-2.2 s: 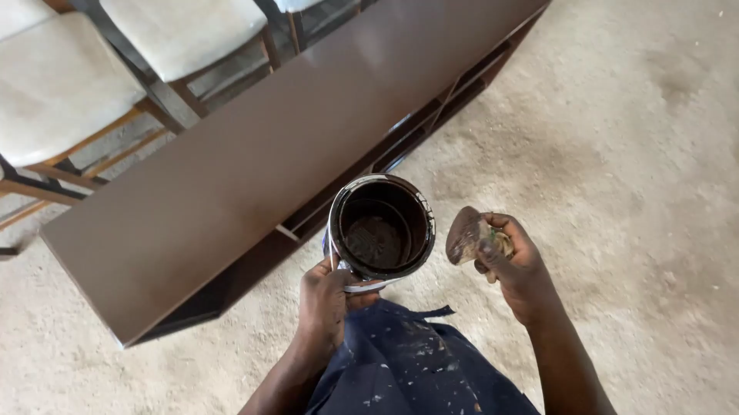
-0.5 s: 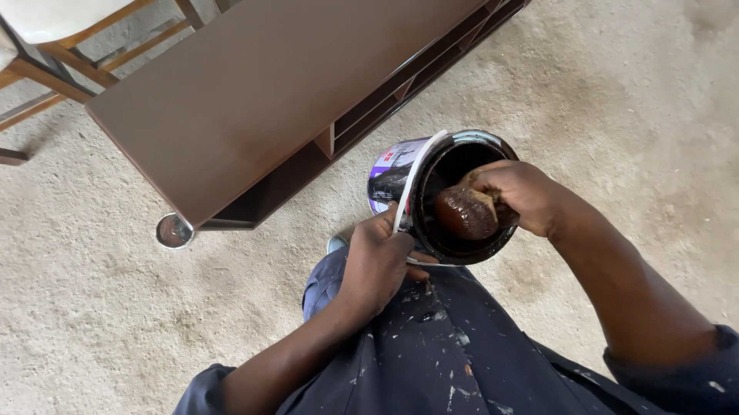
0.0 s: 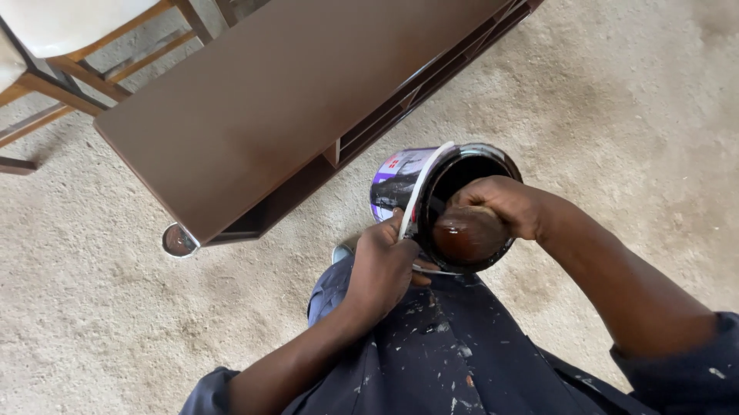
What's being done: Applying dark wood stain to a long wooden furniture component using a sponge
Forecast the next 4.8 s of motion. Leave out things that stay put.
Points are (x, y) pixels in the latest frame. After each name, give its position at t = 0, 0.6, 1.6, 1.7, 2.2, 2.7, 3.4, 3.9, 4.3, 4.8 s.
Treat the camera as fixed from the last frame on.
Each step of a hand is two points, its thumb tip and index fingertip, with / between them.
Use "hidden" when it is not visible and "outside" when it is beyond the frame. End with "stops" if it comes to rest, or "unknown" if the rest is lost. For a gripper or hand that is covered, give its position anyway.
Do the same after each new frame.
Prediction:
open can of dark wood stain: (448, 205) (461, 100) (341, 39) (334, 43) (318, 48) (336, 28) outside outside outside outside
stain-soaked sponge: (469, 234) (513, 85) (429, 56) (420, 60) (421, 58) (420, 65) (474, 30) (359, 113) (460, 44) (501, 3)
left hand: (409, 245)/(405, 211) (434, 136)/(447, 126) (346, 76)/(348, 75) (338, 80)/(340, 77) (314, 85)/(317, 81) (332, 62)/(334, 63) (358, 26)/(360, 27) (333, 17)/(335, 14) (344, 25)/(346, 25) outside
right hand: (453, 214)/(441, 214) (507, 63)/(500, 74) (434, 54)/(430, 49) (425, 57)/(421, 55) (424, 60)/(415, 54) (415, 62)/(414, 62) (476, 27)/(477, 27) (362, 126)/(355, 110) (463, 52)/(462, 37) outside

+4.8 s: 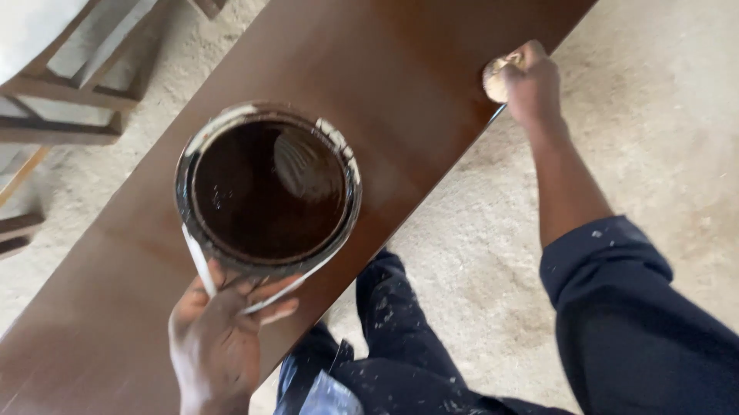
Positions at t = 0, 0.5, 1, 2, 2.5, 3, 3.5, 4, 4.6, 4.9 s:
open can of dark wood stain: (268, 193) (206, 254) (272, 228) (330, 217) (316, 301) (411, 251) (448, 237) (392, 313) outside outside
stain-soaked sponge: (500, 77) (282, 315) (440, 126) (472, 143) (410, 213) (553, 54) (464, 143) (467, 145) (366, 285) (386, 255)
left hand: (251, 285)/(241, 286) (190, 355)/(199, 336) (248, 322)/(253, 305) (299, 315)/(302, 268) (283, 400)/(287, 351) (388, 322)/(379, 289) (426, 312)/(408, 269) (372, 389)/(366, 356) outside outside
right hand: (515, 68)/(513, 63) (294, 321)/(279, 310) (449, 141)/(448, 119) (480, 143)/(479, 144) (415, 236)/(404, 211) (554, 65)/(551, 49) (464, 143)/(460, 148) (476, 146)/(472, 146) (367, 288)/(375, 281) (393, 256)/(390, 244)

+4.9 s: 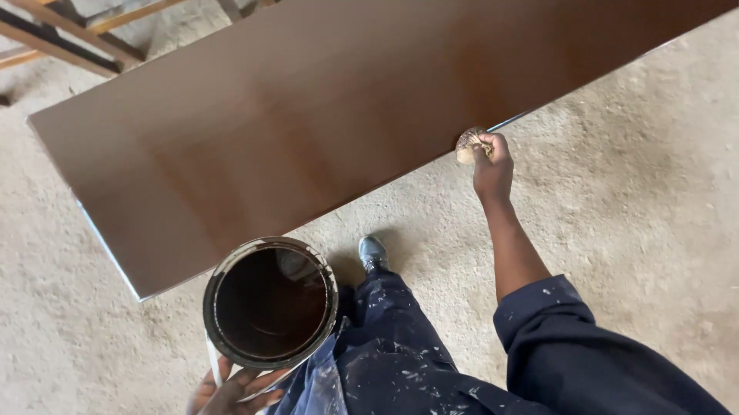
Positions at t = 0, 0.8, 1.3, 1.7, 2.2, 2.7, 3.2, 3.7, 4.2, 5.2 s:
open can of dark wood stain: (271, 303) (60, 412) outside outside outside outside outside outside (401, 373) (442, 102)
stain-soaked sponge: (471, 146) (138, 301) (194, 364) outside outside (404, 387) outside outside (436, 360) (569, 123)
left hand: (227, 365)/(247, 339) outside outside outside outside outside outside outside outside/(355, 357) (387, 164)/(412, 146)
right hand: (479, 147)/(479, 138) (143, 304)/(144, 294) (207, 367)/(208, 362) outside outside (419, 400)/(423, 391) outside (458, 405)/(441, 387) (434, 336)/(421, 322) (581, 122)/(563, 109)

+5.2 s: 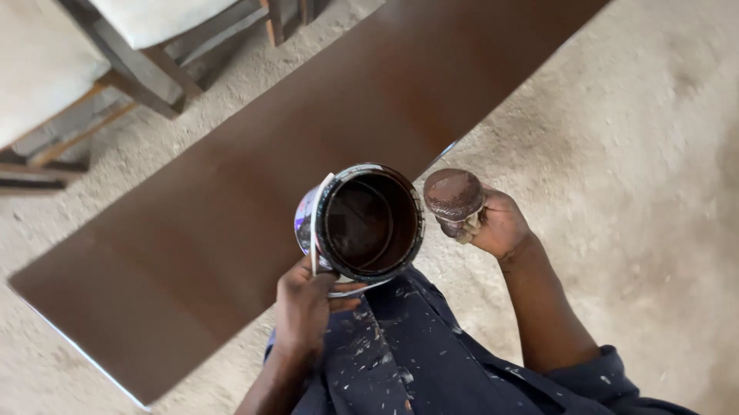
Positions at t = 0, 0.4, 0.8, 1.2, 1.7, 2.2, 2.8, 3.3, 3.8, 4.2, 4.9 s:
open can of dark wood stain: (361, 225) (339, 164) (305, 163) (296, 160) (310, 154) (313, 135) (307, 90) (326, 86) (348, 69) (337, 63) (335, 74)
stain-soaked sponge: (455, 201) (432, 123) (387, 135) (393, 132) (392, 145) (520, 45) (327, 204) (429, 114) (514, 52) (405, 132) (415, 109)
left hand: (334, 280)/(349, 257) (339, 215)/(338, 208) (302, 214)/(302, 205) (290, 213)/(291, 207) (305, 210)/(304, 205) (313, 184)/(305, 177) (289, 158)/(280, 143) (314, 144)/(308, 137) (336, 122)/(338, 115) (317, 134)/(317, 122) (318, 127)/(324, 126)
right hand: (462, 198)/(449, 192) (439, 117)/(435, 115) (392, 136)/(384, 132) (399, 130)/(391, 130) (391, 146)/(388, 147) (528, 41)/(522, 34) (322, 210)/(326, 209) (434, 124)/(431, 115) (525, 45)/(524, 41) (410, 124)/(415, 126) (421, 121)/(419, 107)

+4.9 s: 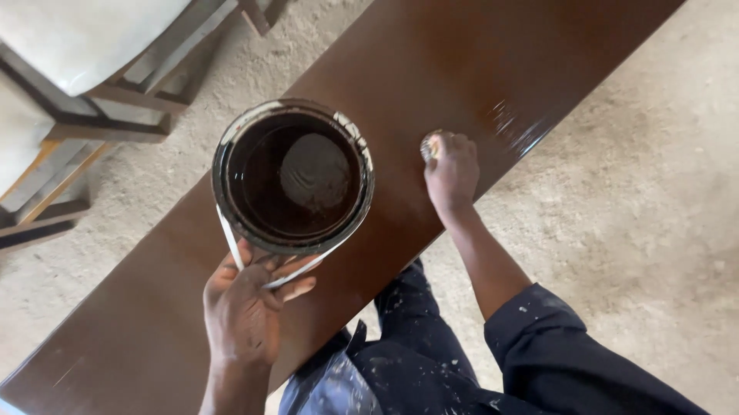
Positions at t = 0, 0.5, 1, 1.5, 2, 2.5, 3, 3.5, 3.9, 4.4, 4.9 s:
open can of dark wood stain: (293, 178) (337, 141) (247, 202) (157, 348) (296, 412) (553, 360) (654, 332) (681, 382) (659, 400) (638, 393) (631, 409)
stain-soaked sponge: (431, 146) (577, 20) (366, 188) (284, 340) (437, 310) (650, 330) (633, 305) (591, 289) (664, 352) (616, 339) (627, 352)
left hand: (274, 267)/(281, 266) (321, 226)/(324, 217) (234, 321)/(226, 287) outside outside outside/(504, 383) (610, 414)/(587, 344) outside/(600, 377) outside/(585, 393) outside/(573, 389) outside/(576, 402)
right hand: (440, 161)/(436, 144) (595, 17)/(589, 8) (365, 188)/(372, 187) (283, 340)/(286, 319) (455, 326)/(456, 301) (678, 329)/(654, 301) (650, 314)/(642, 296) (612, 288)/(609, 283) (665, 329)/(640, 321) (618, 320)/(600, 315) (621, 338)/(615, 345)

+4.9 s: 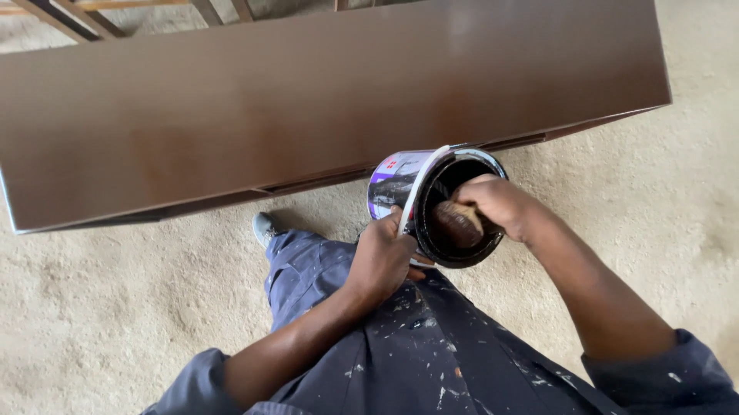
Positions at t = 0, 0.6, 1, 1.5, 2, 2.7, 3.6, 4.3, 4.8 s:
open can of dark wood stain: (440, 204) (373, 173) (306, 90) (288, 47) (271, 43) (274, 44) outside (332, 5) outside
stain-soaked sponge: (458, 222) (442, 164) (431, 113) (392, 82) (402, 81) (367, 96) (376, 103) (449, 97) (528, 88)
left hand: (409, 239)/(411, 214) (330, 205)/(345, 181) (270, 122)/(288, 119) (260, 82)/(267, 83) (236, 78)/(246, 73) (238, 86)/(245, 69) (281, 28)/(282, 22) (298, 41)/(304, 34) (338, 30)/(337, 28)
right hand: (459, 207)/(454, 216) (444, 142)/(435, 146) (436, 126)/(438, 98) (396, 83)/(395, 76) (404, 81)/(404, 75) (366, 95)/(364, 104) (373, 101)/(379, 102) (450, 109)/(457, 98) (535, 82)/(540, 81)

